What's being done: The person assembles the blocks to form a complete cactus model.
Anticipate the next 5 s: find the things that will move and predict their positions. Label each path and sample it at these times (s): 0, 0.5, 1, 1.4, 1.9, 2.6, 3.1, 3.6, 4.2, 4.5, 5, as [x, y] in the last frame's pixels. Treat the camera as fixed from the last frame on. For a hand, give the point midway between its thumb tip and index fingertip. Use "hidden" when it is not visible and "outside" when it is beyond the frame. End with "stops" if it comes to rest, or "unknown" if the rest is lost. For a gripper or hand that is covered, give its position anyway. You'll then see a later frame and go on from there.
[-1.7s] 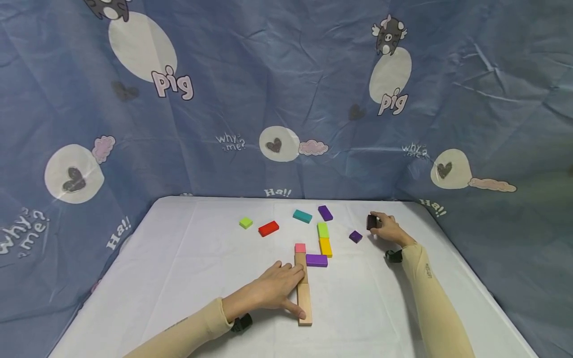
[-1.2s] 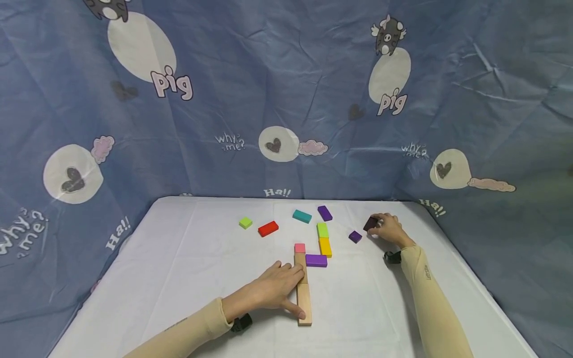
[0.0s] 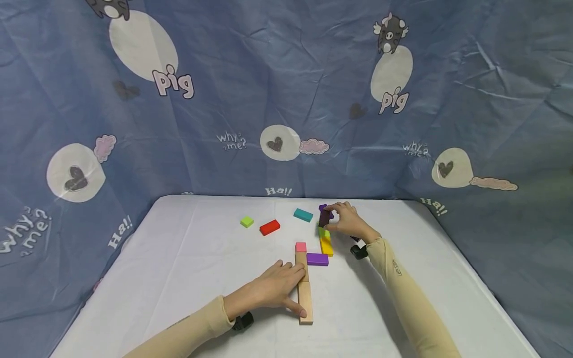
dark brown rectangular block: [324, 218] [304, 227] [301, 231] stops
right hand: [318, 218] [297, 227] [294, 230] [294, 229] [295, 232] [297, 224] [299, 215] [301, 218] [298, 217] stops

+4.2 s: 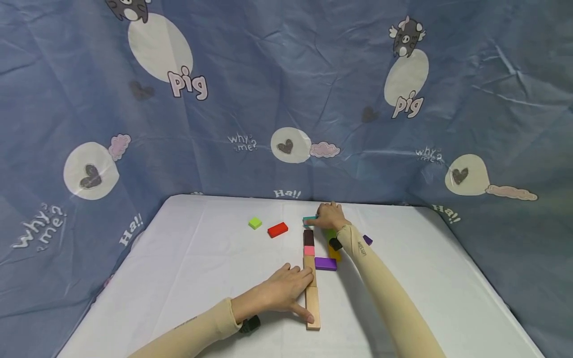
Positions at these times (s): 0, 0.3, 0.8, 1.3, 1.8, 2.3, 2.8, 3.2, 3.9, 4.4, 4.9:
right hand: [306, 220] [303, 218] [305, 219] [303, 219] [300, 220] [301, 221] [301, 221] [305, 218] [342, 223] [357, 239] [354, 239]

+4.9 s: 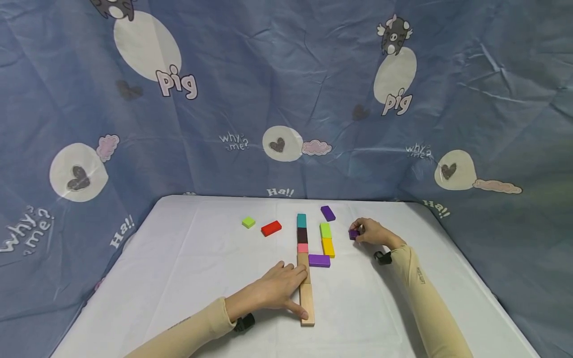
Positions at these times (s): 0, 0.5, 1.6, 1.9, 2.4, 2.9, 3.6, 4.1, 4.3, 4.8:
small dark purple square block: [354, 234] [354, 234] [317, 215] [313, 216] [314, 216] [310, 211] [301, 210] stops
right hand: [347, 235] [349, 234] [313, 215] [310, 215] [310, 216] [307, 211] [297, 209] stops

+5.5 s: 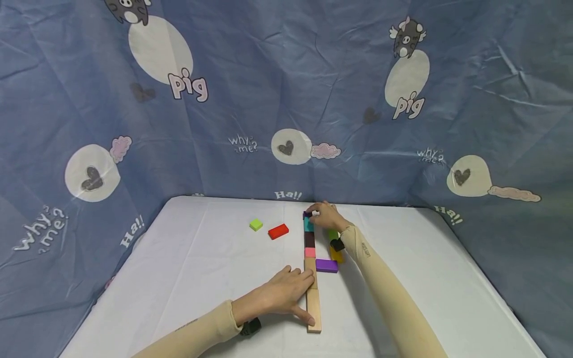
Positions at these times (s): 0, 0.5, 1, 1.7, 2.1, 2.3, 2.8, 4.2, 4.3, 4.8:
purple rectangular block: [334, 213] [334, 213] [335, 217] [336, 217] [336, 217] [335, 218] [331, 218] [302, 223] [299, 227] [293, 245]
right hand: [303, 215] [316, 209] [329, 217] [329, 217] [329, 217] [328, 216] [324, 218] [295, 223] [291, 228] [284, 245]

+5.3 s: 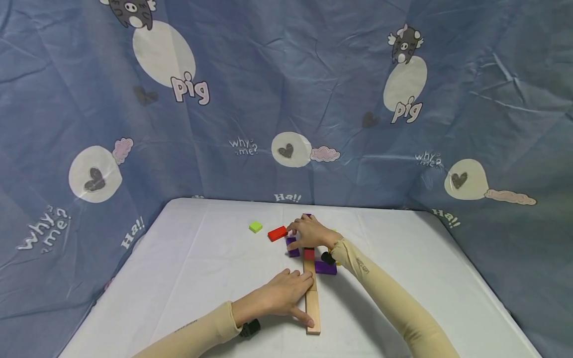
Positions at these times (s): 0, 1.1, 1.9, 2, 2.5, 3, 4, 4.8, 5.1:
right hand: [282, 241] [286, 245] [288, 246] [288, 246] [290, 246] [291, 245] [303, 228] [327, 241] [326, 246]

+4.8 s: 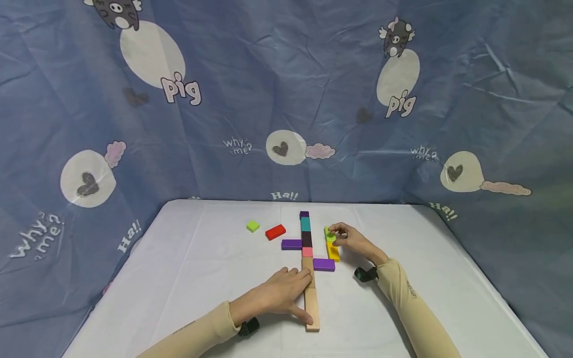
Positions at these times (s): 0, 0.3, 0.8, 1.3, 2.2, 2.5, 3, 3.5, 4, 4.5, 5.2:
left hand: [307, 301] [308, 297] [289, 245] [268, 227] [271, 230] [271, 229] [275, 231] [276, 232] [265, 219] [249, 226] [251, 227]

